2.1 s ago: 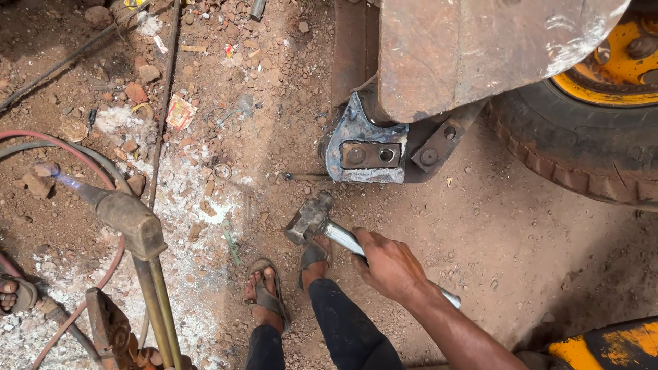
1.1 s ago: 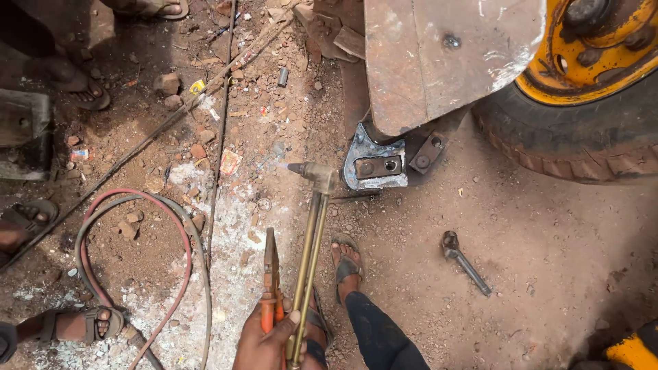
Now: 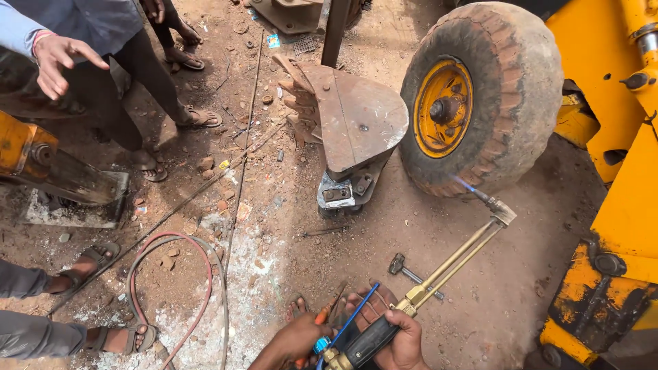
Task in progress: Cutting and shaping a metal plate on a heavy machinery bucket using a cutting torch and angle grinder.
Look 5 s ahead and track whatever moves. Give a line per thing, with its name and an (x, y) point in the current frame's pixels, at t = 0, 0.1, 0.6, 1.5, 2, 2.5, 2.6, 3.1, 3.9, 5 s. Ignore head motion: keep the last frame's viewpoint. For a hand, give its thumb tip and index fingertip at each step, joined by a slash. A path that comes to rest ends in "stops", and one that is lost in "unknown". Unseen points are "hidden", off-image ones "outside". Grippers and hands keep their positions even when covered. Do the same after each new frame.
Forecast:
brass cutting torch: (422, 291) (428, 293) (373, 242) (289, 160) (236, 58) hidden hidden hidden hidden hidden
orange-handled pliers: (323, 316) (325, 310) (241, 297) hidden hidden (293, 328) (304, 301) (353, 239) (363, 225) (364, 216)
left hand: (334, 332)/(325, 340) (336, 330)/(329, 338) (258, 312)/(243, 328) (252, 213)/(266, 203) (207, 85)/(207, 95) (268, 318)/(267, 311) (305, 315)/(302, 303) (336, 258)/(330, 250) (328, 275)/(324, 272) (328, 277)/(324, 271)
right hand: (390, 312)/(373, 283) (398, 313)/(379, 282) (380, 250)/(376, 234) (300, 157)/(297, 160) (383, 354)/(393, 354) (387, 326)/(384, 330) (363, 297)/(361, 301) (347, 240)/(345, 238) (362, 227)/(363, 230) (363, 221)/(366, 222)

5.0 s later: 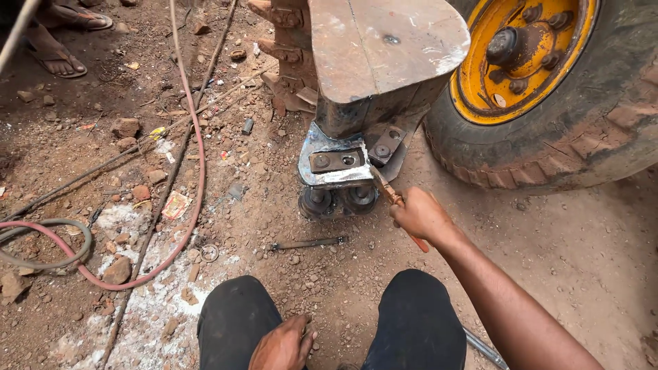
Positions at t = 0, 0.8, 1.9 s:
orange-handled pliers: (396, 201) (359, 222) (376, 162)
slotted metal plate: (333, 157) (314, 147) (382, 95)
left hand: (312, 333)/(306, 319) (307, 338)/(299, 328) (395, 196)/(350, 170)
right hand: (395, 211)/(399, 214) (359, 226)/(351, 218) (381, 162)/(363, 155)

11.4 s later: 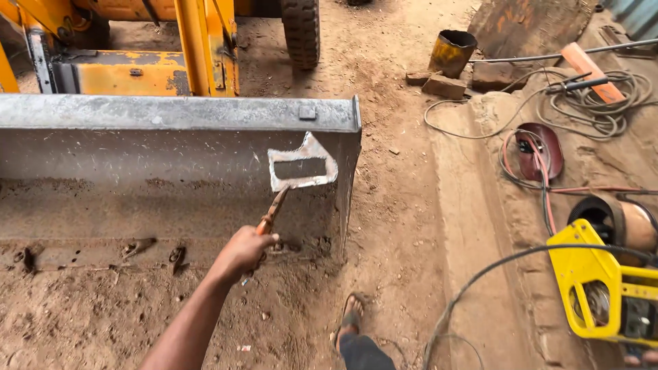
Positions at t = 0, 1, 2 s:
orange-handled pliers: (267, 222) (312, 131) (308, 131)
slotted metal plate: (302, 164) (336, 96) (336, 97)
angle grinder: hidden (475, 113) (365, 68)
left hand: (275, 237)/(264, 251) (314, 137)/(305, 147) (311, 137)/(301, 142)
right hand: outside/(635, 327) (478, 98)/(470, 110) (362, 74)/(369, 57)

